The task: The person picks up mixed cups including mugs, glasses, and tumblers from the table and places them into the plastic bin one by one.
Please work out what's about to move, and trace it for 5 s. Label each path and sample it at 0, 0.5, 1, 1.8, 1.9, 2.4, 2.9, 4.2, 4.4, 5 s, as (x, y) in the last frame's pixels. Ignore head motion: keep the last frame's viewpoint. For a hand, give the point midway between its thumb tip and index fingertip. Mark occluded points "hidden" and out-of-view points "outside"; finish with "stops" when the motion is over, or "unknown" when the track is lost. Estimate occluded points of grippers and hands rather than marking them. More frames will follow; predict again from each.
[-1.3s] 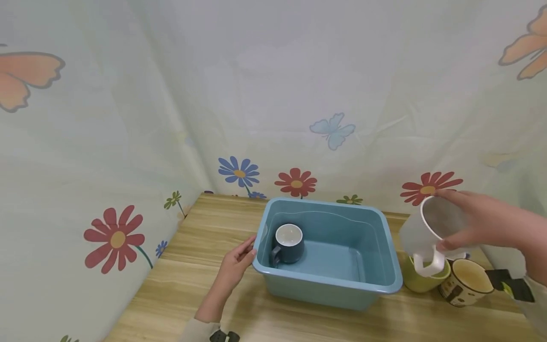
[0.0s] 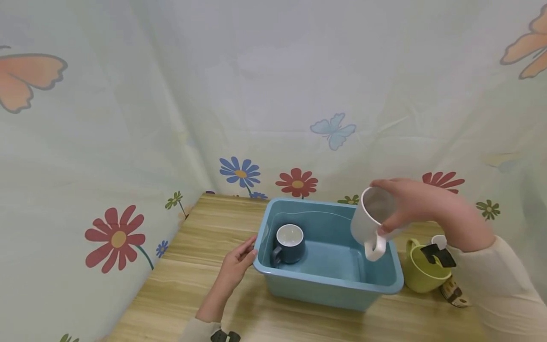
white mug: (373, 219) (360, 217) (346, 221) (335, 231) (335, 231) (331, 235) (327, 239) (320, 243) stops
right hand: (365, 207) (349, 207) (334, 212) (322, 222) (322, 223) (319, 228) (315, 230) (308, 237) stops

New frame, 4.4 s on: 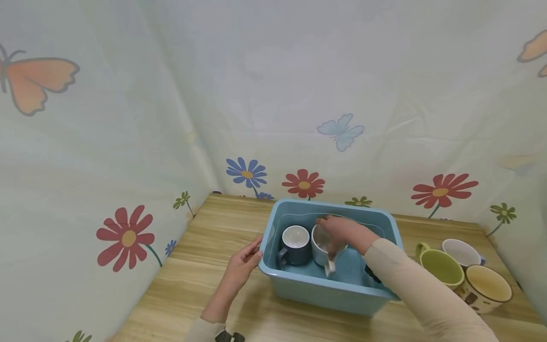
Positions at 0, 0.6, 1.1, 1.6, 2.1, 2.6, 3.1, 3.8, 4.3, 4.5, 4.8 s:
right hand: (314, 239) (314, 240) (314, 240) (318, 239) (319, 239) (328, 238) (334, 235) (338, 231) (345, 227) (353, 226) (366, 227)

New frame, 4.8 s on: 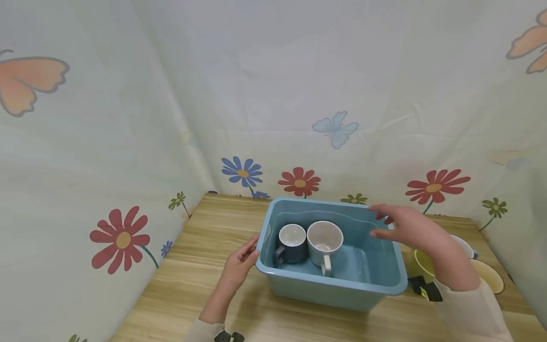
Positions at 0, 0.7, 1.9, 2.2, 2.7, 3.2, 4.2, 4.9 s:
right hand: (361, 223) (376, 227) (416, 255) (414, 260) (415, 263) (418, 263) (416, 259) (416, 255)

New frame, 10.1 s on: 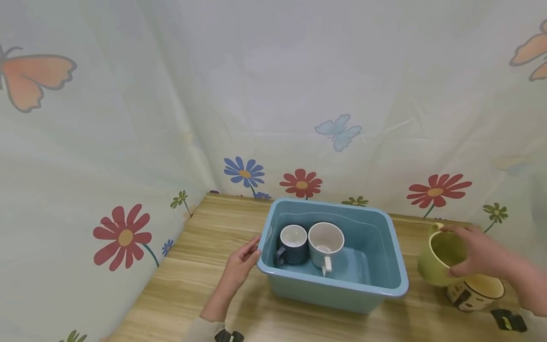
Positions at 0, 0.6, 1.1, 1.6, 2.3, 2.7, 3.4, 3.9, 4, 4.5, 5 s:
green mug: (444, 256) (450, 246) (450, 238) (442, 229) (415, 222) (391, 220) (362, 221) (343, 227) (339, 228) (321, 237) (311, 248)
right hand: (436, 247) (445, 237) (445, 230) (437, 222) (406, 217) (382, 215) (352, 217) (334, 223) (330, 225) (313, 231) (302, 243)

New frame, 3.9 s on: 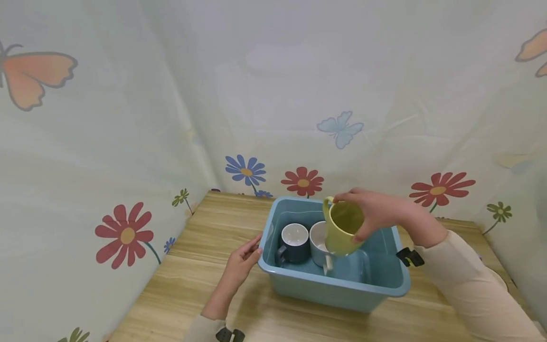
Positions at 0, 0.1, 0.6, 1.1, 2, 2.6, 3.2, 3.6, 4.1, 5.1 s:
green mug: (344, 226) (341, 227) (322, 235) (312, 247) (306, 255) (305, 259) (302, 261) stops
right hand: (335, 222) (331, 223) (314, 230) (303, 242) (296, 255) (297, 259) (294, 261) stops

